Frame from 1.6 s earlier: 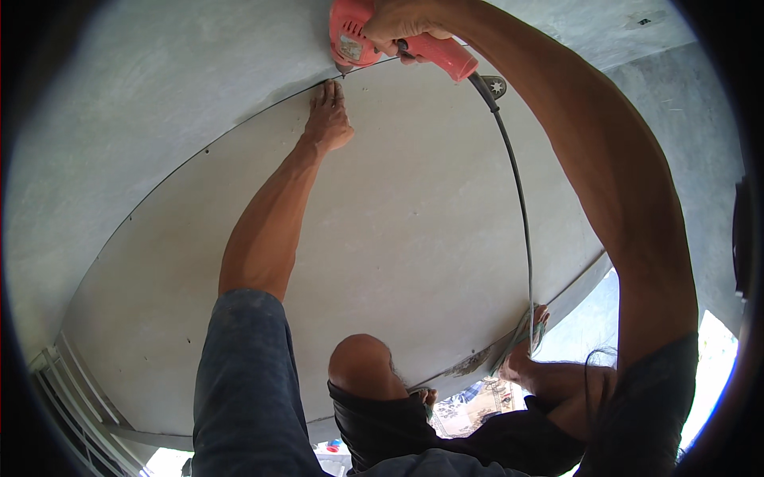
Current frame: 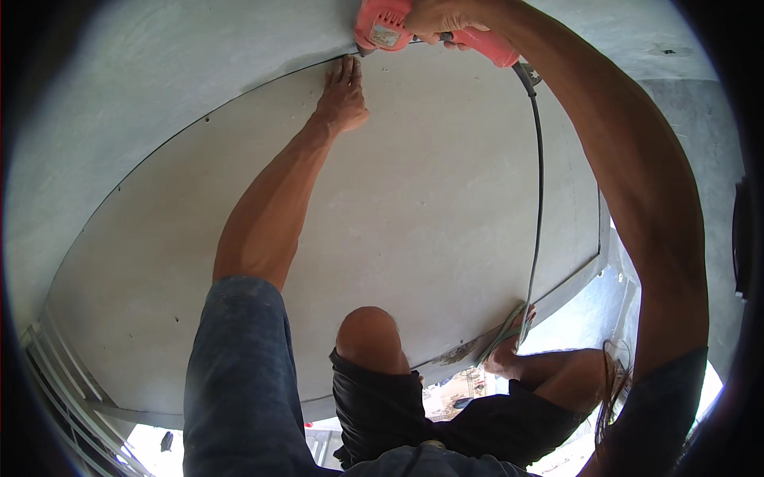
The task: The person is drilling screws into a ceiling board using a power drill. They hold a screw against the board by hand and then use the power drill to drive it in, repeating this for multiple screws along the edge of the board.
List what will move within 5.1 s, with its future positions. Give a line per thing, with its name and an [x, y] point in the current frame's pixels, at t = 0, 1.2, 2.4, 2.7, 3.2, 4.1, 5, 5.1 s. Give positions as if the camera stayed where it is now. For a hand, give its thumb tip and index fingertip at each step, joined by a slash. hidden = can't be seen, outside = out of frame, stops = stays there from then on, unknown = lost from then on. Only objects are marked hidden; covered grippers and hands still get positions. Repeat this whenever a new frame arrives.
red corded power drill: [396, 26] [678, 346] [649, 277] [657, 261] [649, 239] [649, 256] [647, 296] [650, 300]
right hand: [413, 45]/[433, 34] [649, 387]/[666, 363] [634, 305]/[632, 275] [642, 284]/[643, 264] [644, 265]/[634, 238] [639, 285]/[637, 250] [634, 336]/[638, 288] [634, 342]/[640, 293]

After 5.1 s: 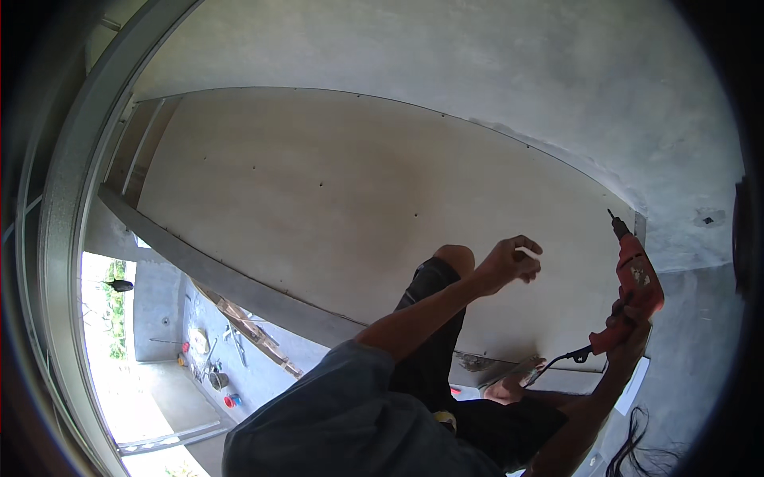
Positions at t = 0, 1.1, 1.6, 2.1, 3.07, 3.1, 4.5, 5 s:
red corded power drill: [637, 284] [600, 288] [600, 286] [592, 289] [616, 296] [620, 297] [631, 290] [635, 285]
small black screw: hidden [541, 210] [547, 209] [548, 210] [602, 210] [608, 213] [610, 226] [614, 223]
left hand: [538, 261]/[538, 257] [537, 204]/[536, 205] [545, 200]/[546, 203] [547, 205]/[549, 206] [507, 230]/[497, 230] [508, 231]/[499, 233] [505, 232]/[495, 231] [503, 236]/[493, 233]
right hand: [629, 311]/[632, 290] [589, 327]/[595, 299] [586, 327]/[595, 297] [582, 322]/[591, 303] [596, 326]/[606, 313] [600, 328]/[610, 315] [613, 317]/[620, 303] [617, 313]/[628, 297]

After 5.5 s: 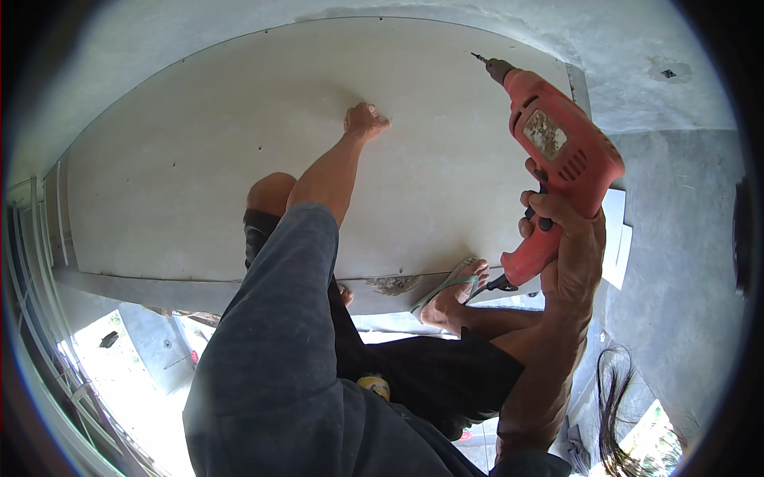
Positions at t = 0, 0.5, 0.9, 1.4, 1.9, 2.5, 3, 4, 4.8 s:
red corded power drill: [561, 143] [561, 146] [521, 134] [444, 129] [426, 126] [420, 126] [404, 108] stops
small black screw: [475, 55] [478, 59] [448, 79] [402, 112] [392, 121] stops
left hand: [389, 123]/[376, 124] [389, 120]/[376, 120] [388, 122]/[374, 121] [392, 124]/[383, 123] [390, 124]/[382, 124] [388, 124]/[381, 124] [388, 137]/[391, 110] stops
right hand: [538, 200]/[550, 158] [537, 192]/[549, 165] [506, 187]/[516, 158] [443, 168]/[449, 145] [427, 162]/[433, 143] [426, 157]/[430, 139] [414, 133]/[426, 118] [441, 125]/[428, 103] [439, 126]/[426, 104]

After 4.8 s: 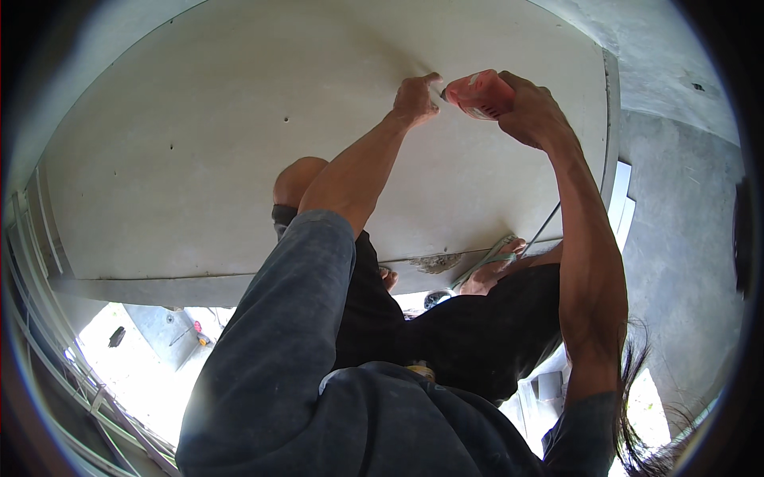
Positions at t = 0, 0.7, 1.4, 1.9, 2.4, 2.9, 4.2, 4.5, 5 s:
red corded power drill: [481, 97] [534, 94] [651, 176] [640, 173] [645, 180] [651, 204] [660, 252] [657, 250] [656, 224]
left hand: [431, 107]/[439, 82] [431, 105]/[435, 82] [427, 91]/[423, 71] [426, 113]/[444, 68] [420, 115]/[431, 70] [423, 113]/[432, 67] [448, 149]/[465, 122] [422, 126]/[422, 89] [417, 109]/[424, 80]
right hand: [520, 121]/[500, 90] [562, 133]/[554, 82] [643, 218]/[654, 179] [634, 219]/[641, 179] [635, 224]/[644, 186] [639, 248]/[652, 212] [639, 292]/[657, 257] [636, 290]/[656, 254] [636, 266]/[652, 231]

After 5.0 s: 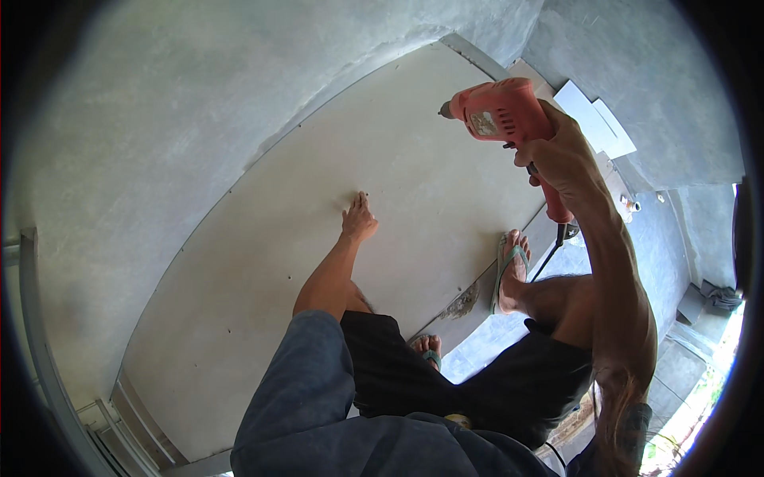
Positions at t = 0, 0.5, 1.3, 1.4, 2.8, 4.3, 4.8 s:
red corded power drill: [501, 116] [496, 118] [482, 113] [483, 113] [491, 114] [551, 88] [561, 86]
left hand: [371, 215]/[361, 192] [366, 218]/[360, 193] [359, 217]/[355, 195] [360, 218]/[356, 195] [360, 218]/[355, 194] [457, 423]/[454, 416] [447, 427]/[446, 420]
right hand: [523, 158]/[516, 121] [515, 157]/[507, 121] [504, 156]/[494, 118] [505, 155]/[495, 117] [514, 156]/[504, 119] [559, 123]/[553, 96] [571, 119]/[561, 97]

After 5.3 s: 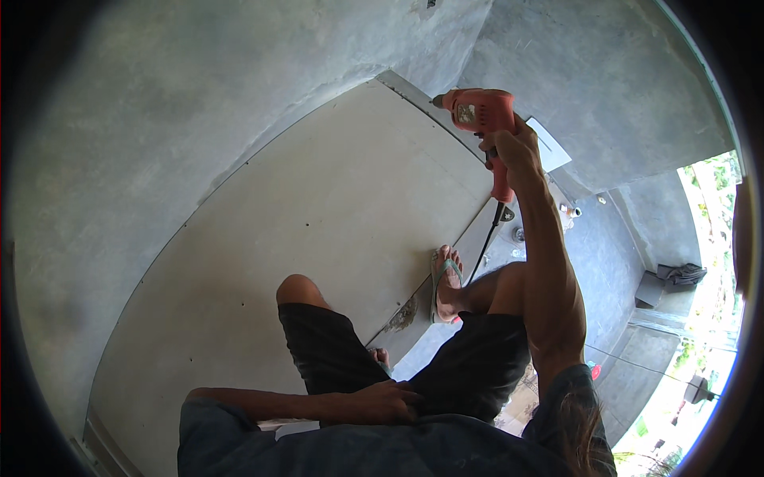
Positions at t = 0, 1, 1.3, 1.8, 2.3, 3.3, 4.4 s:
red corded power drill: [482, 113] [480, 110] [477, 111] [468, 112] [462, 115] [562, 128] [545, 109]
small black screw: hidden [359, 66] [357, 64] [342, 63] [338, 61] hidden [444, 64]
left hand: [403, 423]/[412, 422] [348, 62]/[351, 64] [345, 56]/[346, 60] [333, 53]/[332, 57] [336, 64]/[334, 61] [330, 199]/[316, 176] [301, 267]/[292, 226]
right hand: [488, 143]/[487, 123] [497, 166]/[488, 125] [497, 170]/[487, 128] [482, 164]/[474, 128] [474, 166]/[464, 134] [534, 180]/[538, 128] [549, 152]/[549, 121]

